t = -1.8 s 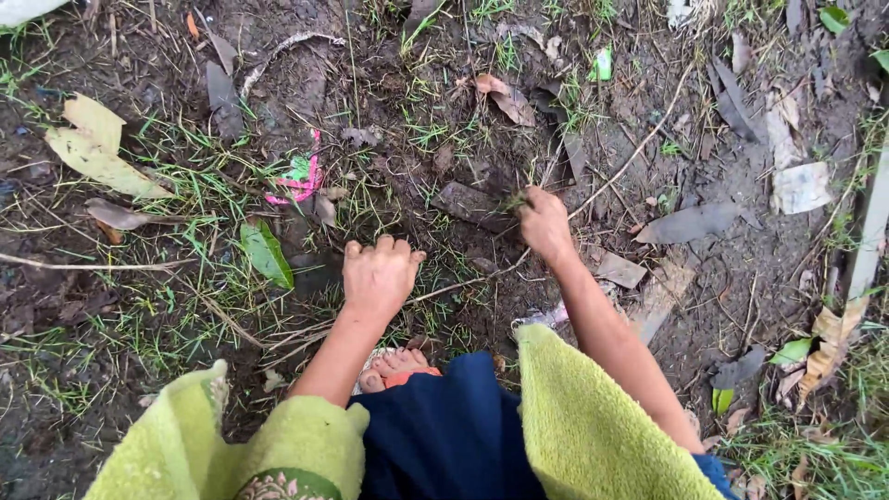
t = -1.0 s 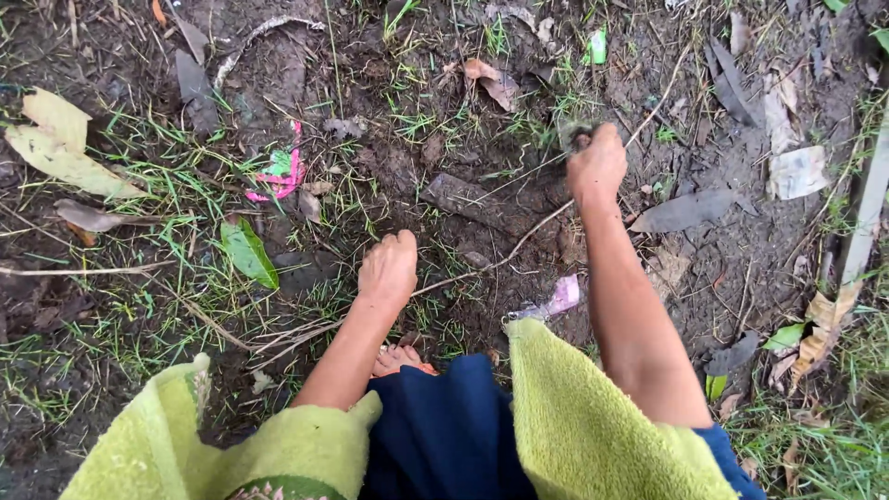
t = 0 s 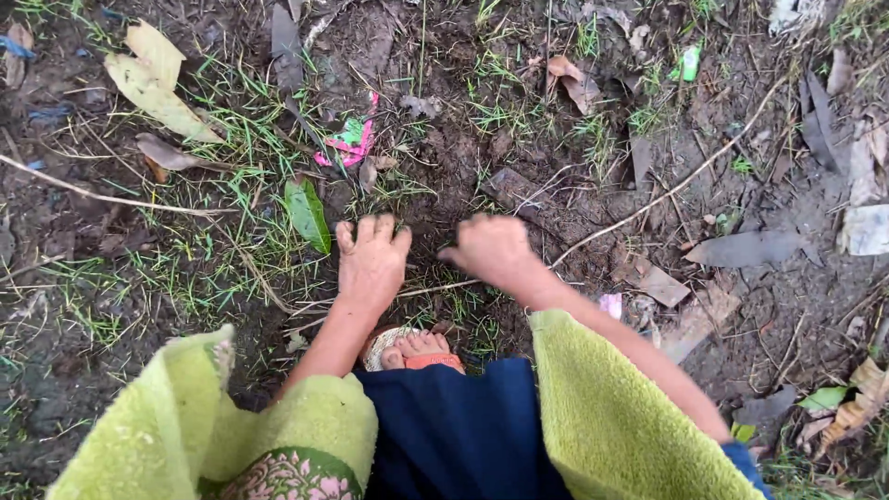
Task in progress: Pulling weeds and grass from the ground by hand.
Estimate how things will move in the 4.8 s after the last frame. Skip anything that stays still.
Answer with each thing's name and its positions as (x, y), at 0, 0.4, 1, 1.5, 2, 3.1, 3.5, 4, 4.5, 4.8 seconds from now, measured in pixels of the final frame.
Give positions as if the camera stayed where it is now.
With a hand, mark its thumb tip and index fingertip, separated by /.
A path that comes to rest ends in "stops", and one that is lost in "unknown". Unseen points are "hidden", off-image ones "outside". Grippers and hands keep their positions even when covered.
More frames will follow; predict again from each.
left hand: (395, 253)/(403, 231) (387, 228)/(367, 192) (418, 244)/(416, 231) (328, 212)/(295, 172) (310, 211)/(292, 209) (120, 294)/(121, 286) (288, 267)/(246, 242) (265, 266)/(262, 256) (163, 257)/(157, 247) (268, 248)/(242, 240)
right hand: (441, 256)/(475, 238) (488, 258)/(496, 252) (500, 248)/(501, 240) (384, 166)/(361, 146) (445, 88)/(424, 63) (343, 240)/(365, 237) (341, 212)/(343, 205) (365, 141)/(373, 143) (290, 207)/(300, 192) (310, 106)/(308, 95)

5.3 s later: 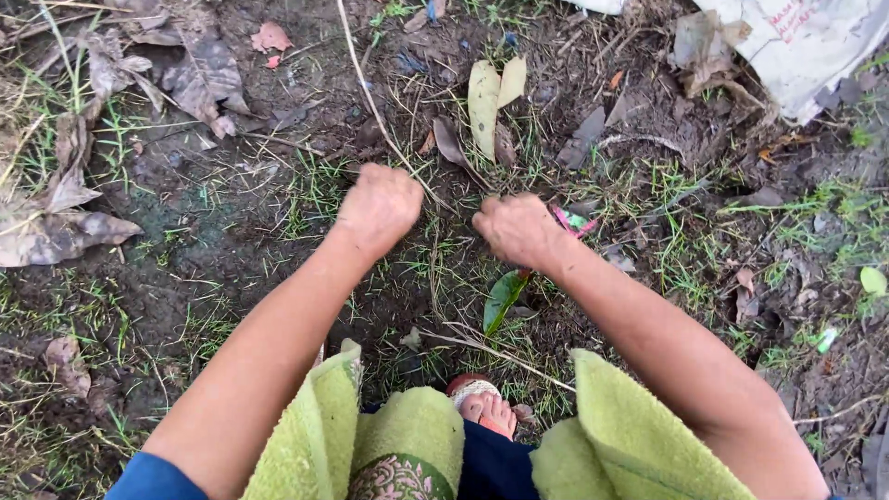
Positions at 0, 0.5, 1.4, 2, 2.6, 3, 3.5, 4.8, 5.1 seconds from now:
glossy green leaf: (501, 300) (501, 300) (548, 201) (527, 195) stops
dark grey oval leaf: hidden hidden (541, 253) (451, 176) stops
thin pale twig: (497, 353) (497, 353) (497, 353) (497, 353) (511, 296) (474, 287) hidden hidden hidden
left hand: (405, 204)/(403, 196) (421, 284)/(428, 267) (379, 259)/(380, 251) (389, 287)/(372, 284) (379, 287)/(360, 293) (383, 287)/(363, 293) (336, 215)/(344, 191) (254, 21)/(242, 1) outside
right hand: (490, 230)/(494, 225) (466, 262)/(489, 254) (554, 235)/(570, 204) (528, 306)/(542, 310) (563, 273)/(576, 276) (487, 302)/(509, 305) (454, 249)/(465, 229) (422, 228)/(428, 225) (446, 247)/(447, 236)

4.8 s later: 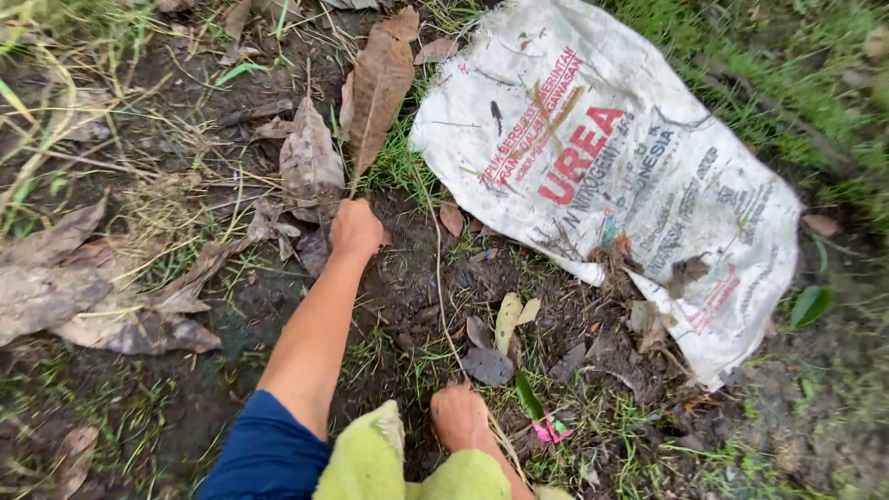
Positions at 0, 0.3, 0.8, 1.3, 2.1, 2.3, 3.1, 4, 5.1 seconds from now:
pale speckled dry leaf: (310, 156) (310, 156) (310, 156) (310, 156) (310, 156) (310, 156) (310, 156) (310, 156) (347, 184)
tuft of green grass: hidden hidden (376, 182) (410, 195) (406, 208) (401, 222) (394, 208) (405, 191) (339, 251)
left hand: (378, 224)/(372, 210) (372, 193)/(347, 177) (379, 177)/(377, 182) (414, 191)/(408, 198) (413, 219)/(406, 209) (413, 231)/(406, 219) (392, 199)/(395, 198) (404, 186)/(402, 189) (352, 268)/(319, 263)
right hand: (447, 406)/(450, 403) (450, 427)/(451, 415) (450, 408)/(456, 416) (502, 326)/(509, 335) (489, 240)/(488, 236) (491, 238)/(487, 238) (469, 247)/(473, 238) (473, 250)/(476, 253) (406, 173)/(412, 155)

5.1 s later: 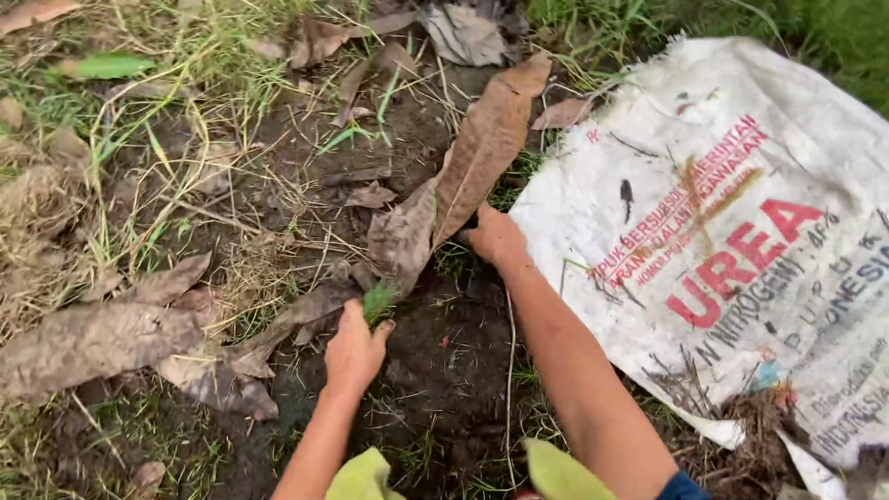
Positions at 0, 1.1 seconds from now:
long orange-brown dry leaf: (486, 142) (405, 80)
pale speckled dry leaf: (404, 236) (313, 182)
tuft of green grass: (378, 300) (349, 272)
left hand: (385, 320)/(358, 308) (353, 286)/(313, 227)
right hand: (466, 232)/(477, 214) (452, 248)/(435, 224)

